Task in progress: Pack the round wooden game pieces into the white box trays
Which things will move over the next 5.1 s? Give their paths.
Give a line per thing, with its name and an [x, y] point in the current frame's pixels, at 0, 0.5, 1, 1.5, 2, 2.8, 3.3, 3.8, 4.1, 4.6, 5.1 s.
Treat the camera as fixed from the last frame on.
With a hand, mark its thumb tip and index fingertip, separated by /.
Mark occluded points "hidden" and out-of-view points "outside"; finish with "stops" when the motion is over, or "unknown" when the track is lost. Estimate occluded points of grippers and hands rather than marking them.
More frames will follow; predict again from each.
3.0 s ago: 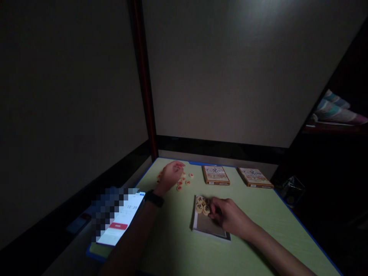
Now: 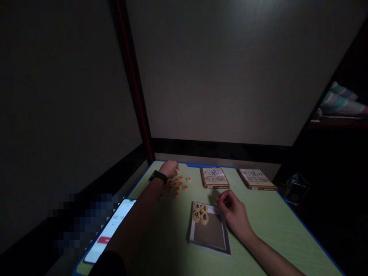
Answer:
round wooden game piece: hidden [214, 193] [215, 198] [204, 237] [202, 234] [197, 227] [206, 221] stops
round wooden game piece: hidden hidden [203, 185] [204, 189] [203, 189] [202, 190] [201, 189] [212, 199] [197, 226] stops
left hand: [174, 172]/[178, 170] [215, 197]/[213, 191] [207, 189]/[204, 185] [204, 192]/[205, 189] [203, 192]/[203, 191] [202, 191]/[202, 192] [202, 193]/[204, 186] [205, 206]/[212, 195] [194, 194]/[202, 195] [196, 197]/[202, 201] [195, 197]/[202, 201]
right hand: [217, 197]/[222, 203] [214, 203]/[216, 193] [215, 202]/[214, 196] [208, 242]/[202, 244] [204, 241]/[202, 236] [207, 231]/[197, 230] [211, 207]/[207, 203] [211, 198]/[211, 198] [201, 224]/[196, 226] [200, 225]/[191, 223] [201, 230]/[191, 226]

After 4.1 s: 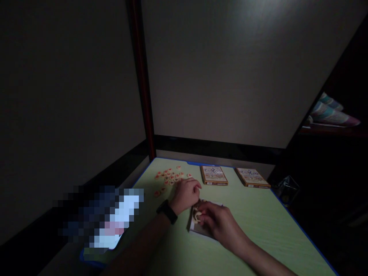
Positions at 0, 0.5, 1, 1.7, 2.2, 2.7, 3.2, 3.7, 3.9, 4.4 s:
white box tray: [207, 220] [207, 220] [207, 220] [207, 220] [209, 219] [217, 211] stops
left hand: [195, 189]/[202, 190] [196, 192]/[202, 196] [195, 192]/[201, 196] [186, 179]/[192, 181] [175, 167]/[178, 171] [164, 192]/[161, 188] [165, 192]/[163, 190] [169, 181]/[170, 179] [169, 182]/[173, 180] [171, 183]/[174, 180]
right hand: [202, 215]/[197, 217] [200, 216]/[192, 215] [201, 221]/[192, 217] [207, 208]/[202, 208] [221, 206]/[215, 204] [224, 199]/[221, 200] stops

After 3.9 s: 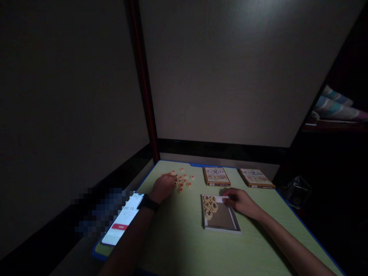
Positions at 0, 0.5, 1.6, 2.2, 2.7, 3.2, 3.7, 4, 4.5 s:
round wooden game piece: hidden hidden [220, 190] [217, 196] [216, 206] [215, 216] stops
round wooden game piece: hidden hidden [215, 191] [211, 190] [208, 188] [208, 190] [211, 190] [216, 195] [221, 209]
left hand: [173, 184]/[176, 182] [175, 184]/[177, 182] [216, 195]/[220, 189] [218, 199]/[221, 192] [207, 192]/[211, 185] [208, 193]/[211, 187] [212, 194]/[213, 188] [218, 199]/[218, 193] [216, 213]/[214, 193]
right hand: [225, 200]/[222, 200] [225, 200]/[222, 200] [218, 190]/[215, 192] [215, 193]/[217, 195] [226, 220]/[221, 221] [226, 221]/[221, 217] [215, 196]/[218, 193] [215, 193]/[217, 196] [219, 209]/[219, 206]

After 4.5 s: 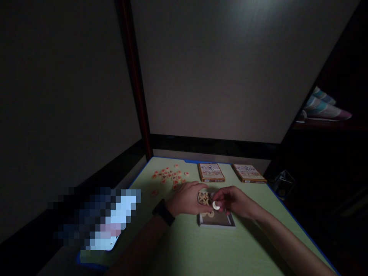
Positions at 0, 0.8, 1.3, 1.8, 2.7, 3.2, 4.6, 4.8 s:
round wooden game piece: [216, 205] [213, 209] [209, 210] [209, 210] hidden hidden hidden hidden
left hand: [210, 209]/[209, 190] [203, 208]/[207, 197] [202, 206]/[203, 200] [201, 201]/[204, 192] [166, 172]/[166, 173] [166, 176]/[166, 174] [170, 179]/[174, 177] [171, 179]/[173, 178]
right hand: [214, 206]/[214, 202] [213, 215]/[215, 210] [215, 216]/[215, 212] [214, 217]/[216, 212] [220, 191]/[225, 191] [220, 185]/[223, 189] stops

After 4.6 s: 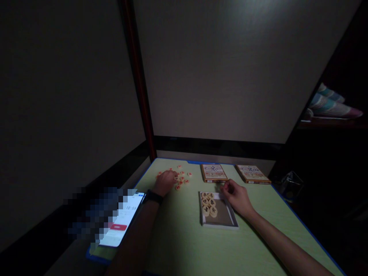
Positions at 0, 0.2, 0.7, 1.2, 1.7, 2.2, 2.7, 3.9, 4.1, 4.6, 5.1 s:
round wooden game piece: hidden hidden hidden hidden [211, 180] [213, 185] [213, 204] [207, 219] stops
round wooden game piece: hidden hidden hidden hidden hidden hidden [204, 182] [204, 185] [204, 185] [206, 186] [214, 197]
left hand: [173, 180]/[177, 177] [175, 180]/[177, 179] [173, 171]/[172, 171] [175, 171]/[174, 170] [209, 181]/[211, 179] [213, 189]/[214, 184] [204, 185]/[204, 179] [206, 188]/[205, 184] [206, 188]/[206, 185] [207, 190]/[207, 186] [216, 206]/[213, 197]
right hand: [222, 187]/[224, 191] [222, 187]/[224, 191] [222, 188]/[224, 191] [222, 188]/[225, 192] [219, 182]/[217, 181] [217, 186]/[215, 184] [212, 204]/[211, 202] [216, 219]/[209, 221] [216, 220]/[209, 223] [215, 200]/[212, 202] [212, 194]/[218, 196]

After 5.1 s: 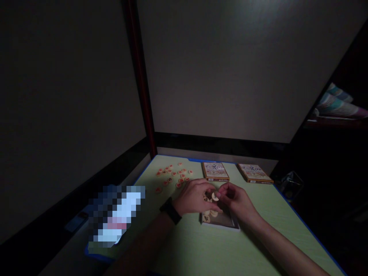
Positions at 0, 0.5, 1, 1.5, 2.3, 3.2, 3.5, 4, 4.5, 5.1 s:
round wooden game piece: [215, 196] [207, 219] [208, 222] stops
left hand: [217, 205]/[214, 195] [201, 190]/[199, 199] [199, 191]/[198, 198] [199, 189]/[198, 196] [169, 178]/[167, 175] [171, 177]/[166, 177] [171, 176]/[166, 177] [171, 175]/[165, 177] [171, 177]/[165, 179] [171, 182]/[166, 178]
right hand: [214, 193]/[219, 195] [210, 215]/[211, 219] [213, 214]/[210, 218] [212, 213]/[211, 218] [215, 223]/[211, 225] [215, 226]/[211, 235] [216, 226]/[210, 230] [221, 218]/[215, 219] [227, 218]/[222, 216] [226, 220]/[219, 218]

